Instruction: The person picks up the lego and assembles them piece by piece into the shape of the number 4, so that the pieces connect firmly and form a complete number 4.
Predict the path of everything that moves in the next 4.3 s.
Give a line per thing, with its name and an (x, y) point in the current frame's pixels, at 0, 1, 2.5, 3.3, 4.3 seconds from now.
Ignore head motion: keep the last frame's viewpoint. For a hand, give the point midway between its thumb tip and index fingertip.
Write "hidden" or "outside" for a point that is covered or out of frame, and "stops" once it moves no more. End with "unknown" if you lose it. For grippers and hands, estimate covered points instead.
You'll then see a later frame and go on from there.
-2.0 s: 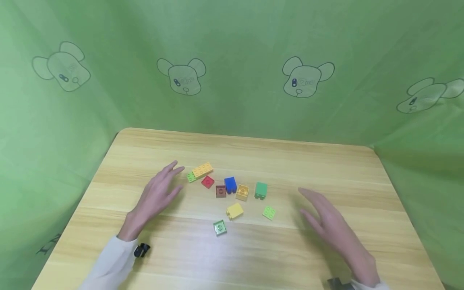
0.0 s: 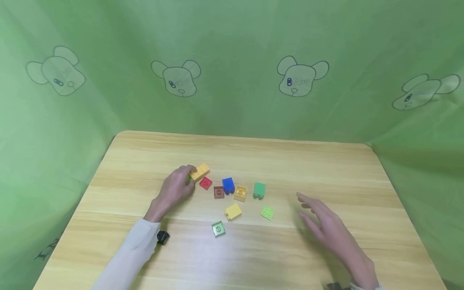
long orange-yellow lego plate: (200, 172) (200, 171) (227, 185) (246, 211) (256, 201)
long lime green lego plate: (190, 178) hidden (219, 194) (238, 219) (241, 203)
left hand: (206, 176) (207, 176) (233, 191) (249, 212) (249, 199)
right hand: (311, 203) (311, 204) (286, 195) (262, 210) (264, 202)

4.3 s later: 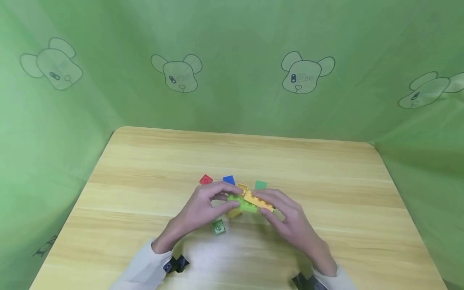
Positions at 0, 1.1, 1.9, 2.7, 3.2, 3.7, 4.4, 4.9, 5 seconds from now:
long orange-yellow lego plate: (259, 201) (259, 202) (259, 205) (258, 209) (254, 209) (252, 210) (253, 206) (238, 190) (237, 191)
long lime green lego plate: (244, 204) (245, 206) (248, 209) (246, 212) (243, 213) (242, 213) (237, 209) (222, 199) (221, 199)
left hand: (252, 199) (251, 198) (253, 202) (257, 204) (259, 206) (257, 206) (252, 205) (239, 197) (238, 196)
right hand: (266, 202) (262, 202) (262, 203) (262, 208) (258, 208) (258, 210) (264, 206) (278, 199) (280, 200)

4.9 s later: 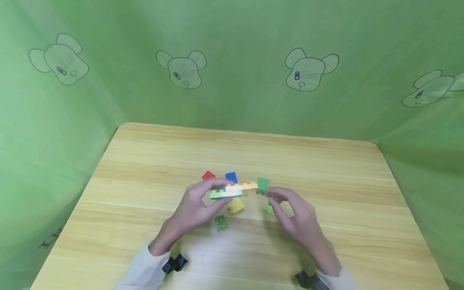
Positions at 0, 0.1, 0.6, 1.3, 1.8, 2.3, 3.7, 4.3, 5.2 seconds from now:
long orange-yellow lego plate: (241, 186) (240, 187) (237, 188) (237, 186) (237, 186) (237, 187) (238, 186) (243, 187) (251, 191)
long lime green lego plate: (225, 194) (224, 194) (221, 195) (222, 194) (221, 194) (222, 194) (223, 192) (227, 193) (235, 197)
small lime green square lego plate: (269, 209) (269, 209) (269, 209) (270, 208) (269, 208) (269, 206) (269, 200) (265, 200) (263, 198)
left hand: (242, 193) (241, 191) (238, 190) (240, 191) (239, 190) (240, 191) (242, 191) (245, 190) (253, 194)
right hand: (281, 195) (282, 196) (283, 202) (282, 206) (280, 206) (280, 203) (281, 200) (278, 199) (277, 196)

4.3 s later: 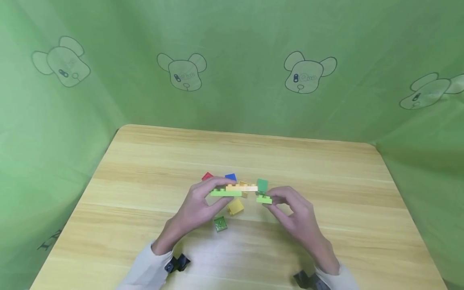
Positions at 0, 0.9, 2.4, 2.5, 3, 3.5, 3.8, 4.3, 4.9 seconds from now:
long orange-yellow lego plate: (242, 188) (250, 192) (247, 197) (246, 198) (247, 199) (247, 200) (246, 200) (251, 197) (252, 195)
long lime green lego plate: (226, 193) (234, 198) (231, 202) (231, 202) (232, 202) (232, 205) (232, 204) (235, 200) (236, 197)
small lime green square lego plate: (264, 200) (262, 198) (254, 204) (254, 205) (254, 206) (254, 207) (254, 206) (258, 203) (259, 202)
left hand: (244, 191) (252, 195) (255, 201) (256, 201) (257, 201) (256, 201) (256, 202) (250, 197) (249, 194)
right hand: (278, 199) (276, 197) (264, 199) (264, 199) (264, 200) (264, 201) (264, 202) (270, 200) (268, 197)

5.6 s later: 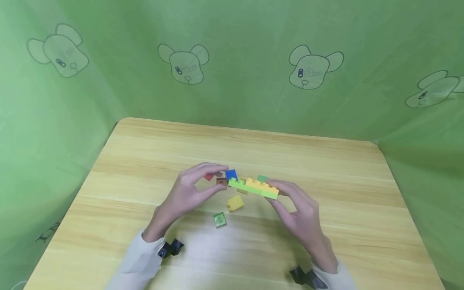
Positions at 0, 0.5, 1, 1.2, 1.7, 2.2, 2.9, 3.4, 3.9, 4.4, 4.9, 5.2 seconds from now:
small red square lego plate: (209, 176) (209, 176) (209, 176) (209, 176) (210, 173) (209, 173) (212, 167) (223, 162) (238, 167) (240, 171) (240, 175) (240, 178)
left hand: (237, 178) (226, 167) (224, 168) (224, 169) (224, 171) (222, 172) (227, 168) (237, 163) (248, 166) (250, 169) (253, 176) (255, 185)

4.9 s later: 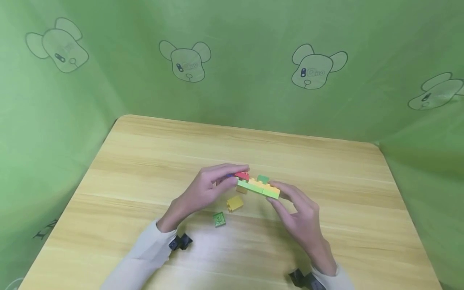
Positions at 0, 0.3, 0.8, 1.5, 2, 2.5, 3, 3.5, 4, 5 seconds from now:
long orange-yellow lego plate: (264, 186) (265, 187) (264, 188) (263, 189) (263, 189) (262, 189) (260, 187) (253, 186) (251, 185) (224, 185)
long lime green lego plate: (249, 186) (247, 187) (247, 188) (246, 191) (246, 192) (244, 191) (243, 189) (238, 190) (237, 191) hidden
small lime green square lego plate: (271, 194) (271, 194) (271, 195) (271, 196) (271, 196) (269, 197) (268, 194) (262, 193) (258, 194) hidden
small red square lego plate: (242, 176) (242, 179) (242, 180) (239, 182) (239, 183) (237, 183) (236, 182) (230, 183) (228, 182) (206, 186)
left hand: (254, 176) (256, 186) (256, 186) (256, 189) (256, 190) (254, 189) (254, 189) (256, 189) (253, 187) (231, 187)
right hand: (281, 191) (281, 191) (281, 192) (281, 192) (280, 193) (278, 192) (277, 190) (273, 188) (271, 187) (269, 190)

